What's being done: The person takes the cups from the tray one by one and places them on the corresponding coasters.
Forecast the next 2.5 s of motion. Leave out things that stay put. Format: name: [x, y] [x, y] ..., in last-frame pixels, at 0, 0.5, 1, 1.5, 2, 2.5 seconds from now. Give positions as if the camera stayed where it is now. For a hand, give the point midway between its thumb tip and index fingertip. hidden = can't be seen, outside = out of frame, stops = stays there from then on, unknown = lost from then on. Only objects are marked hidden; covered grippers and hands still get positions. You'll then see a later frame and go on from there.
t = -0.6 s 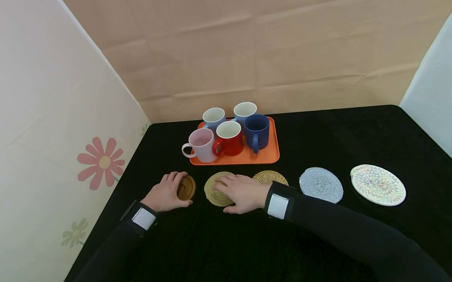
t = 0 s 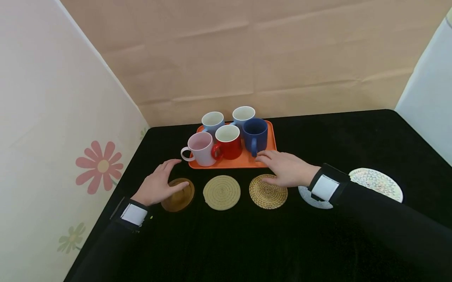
left hand: [186, 172] [186, 172] [180, 163] [183, 145] [189, 151] [190, 160]
right hand: [263, 173] [281, 154] [279, 155] stops

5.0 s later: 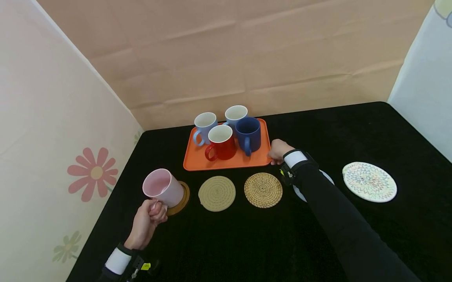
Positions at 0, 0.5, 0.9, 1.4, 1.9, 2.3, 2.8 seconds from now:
left hand: [154, 208] [155, 209] [155, 209] [155, 210] [158, 209] [132, 194] [198, 149]

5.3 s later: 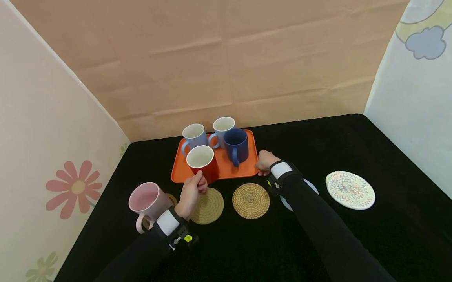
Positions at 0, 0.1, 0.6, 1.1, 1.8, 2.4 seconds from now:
red mug: [203, 164] [202, 166] [195, 177] [197, 192] [199, 195] [199, 195]
left hand: [202, 178] [201, 181] [196, 195] [198, 213] [200, 216] [201, 216]

